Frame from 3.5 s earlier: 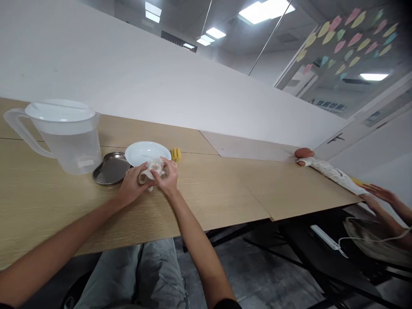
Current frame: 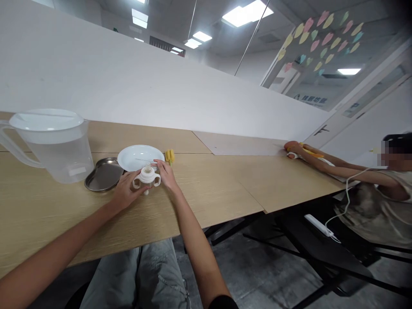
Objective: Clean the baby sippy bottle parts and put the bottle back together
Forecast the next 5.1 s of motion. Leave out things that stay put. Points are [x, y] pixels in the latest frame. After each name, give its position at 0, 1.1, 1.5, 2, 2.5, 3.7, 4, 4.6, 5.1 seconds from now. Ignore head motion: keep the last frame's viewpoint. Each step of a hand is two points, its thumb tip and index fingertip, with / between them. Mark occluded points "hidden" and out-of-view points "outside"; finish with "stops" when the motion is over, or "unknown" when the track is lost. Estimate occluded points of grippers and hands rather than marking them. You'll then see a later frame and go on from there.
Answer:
white screw collar ring: [147, 174] [148, 175] [151, 175] [151, 175] [151, 174] [153, 169] [154, 167] [168, 140] [154, 152]
silicone nipple with weighted straw: [148, 170] [149, 171] [151, 170] [151, 170] [150, 169] [154, 166] [155, 163] [174, 135] [153, 147]
right hand: [159, 161]/[152, 161] [146, 181]/[148, 166] [162, 160]/[162, 154] [147, 180]/[145, 162] [145, 182]/[144, 163] [155, 177]/[153, 164] [156, 174]/[156, 161] [168, 148]/[172, 136] [150, 156]/[154, 148]

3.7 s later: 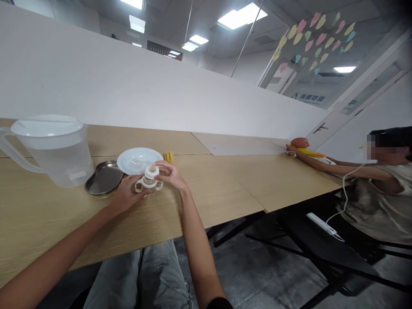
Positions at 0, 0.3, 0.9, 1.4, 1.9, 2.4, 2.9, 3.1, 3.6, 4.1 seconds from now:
white screw collar ring: [152, 172] [153, 169] [166, 143] [152, 154] [151, 155] [147, 162] [154, 159] stops
silicone nipple with weighted straw: [153, 168] [154, 165] [171, 138] [152, 150] [150, 152] [145, 158] [136, 164] stops
right hand: [154, 179]/[152, 166] [155, 176]/[155, 163] [166, 150]/[170, 138] [149, 159]/[153, 150] [149, 160]/[152, 151] [146, 165]/[146, 158] [149, 161]/[153, 153] [148, 162]/[152, 156] [150, 162]/[157, 156] [152, 167]/[152, 154]

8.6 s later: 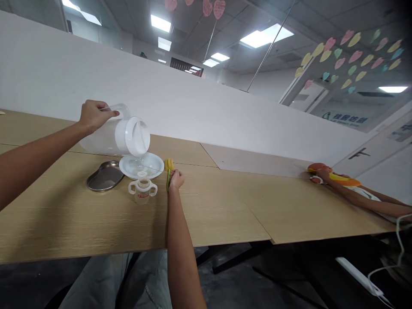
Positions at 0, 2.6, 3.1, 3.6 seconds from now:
clear plastic pitcher with white lid: [116, 136] hidden [73, 147] [73, 147]
right hand: [176, 171]/[172, 171] [177, 171]/[171, 173] [167, 175]/[167, 177] [168, 177]/[168, 178]

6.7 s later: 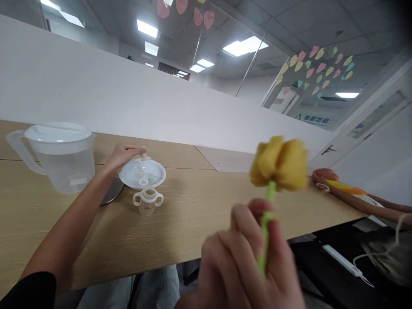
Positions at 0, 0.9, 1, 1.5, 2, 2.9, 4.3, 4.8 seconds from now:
silicone nipple with weighted straw: [144, 157] [148, 149] [148, 147] [147, 149] [148, 149] [150, 153] [112, 179] [110, 184]
yellow sponge brush with green handle: hidden [184, 153] [174, 149] [157, 154] [156, 156] [157, 156] [164, 155] [164, 156]
left hand: [147, 150]/[144, 151] [147, 151]/[146, 152] [145, 150]/[145, 151] [145, 149]/[144, 152] [147, 150]/[145, 152] [149, 151]/[147, 156] [113, 182]/[106, 176] [123, 166]/[119, 165]

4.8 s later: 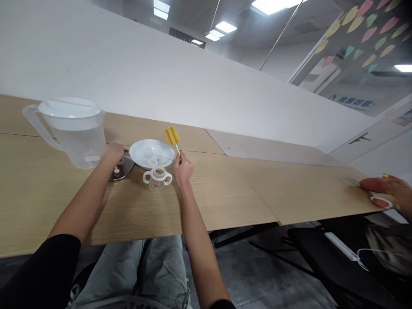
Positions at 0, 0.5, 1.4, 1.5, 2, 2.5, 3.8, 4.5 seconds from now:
clear dome bottle cap: [158, 157] [158, 157] [153, 153] [152, 152] [154, 132] [169, 139] [120, 154] hidden
yellow sponge brush with green handle: [173, 137] [171, 138] [168, 139] [169, 139] [159, 143] [169, 142] [173, 138] [171, 138]
left hand: [132, 146]/[128, 144] [131, 151]/[126, 151] [151, 157]/[152, 149] [150, 156]/[151, 149] [147, 124]/[155, 125] [163, 131]/[163, 139] [122, 157]/[124, 149] [132, 152]/[135, 140]
right hand: [179, 156]/[178, 154] [178, 156]/[177, 154] [175, 157]/[175, 154] [175, 157]/[175, 155] [169, 157]/[169, 155] [174, 157]/[172, 153] [179, 156]/[178, 152] [178, 156]/[176, 152]

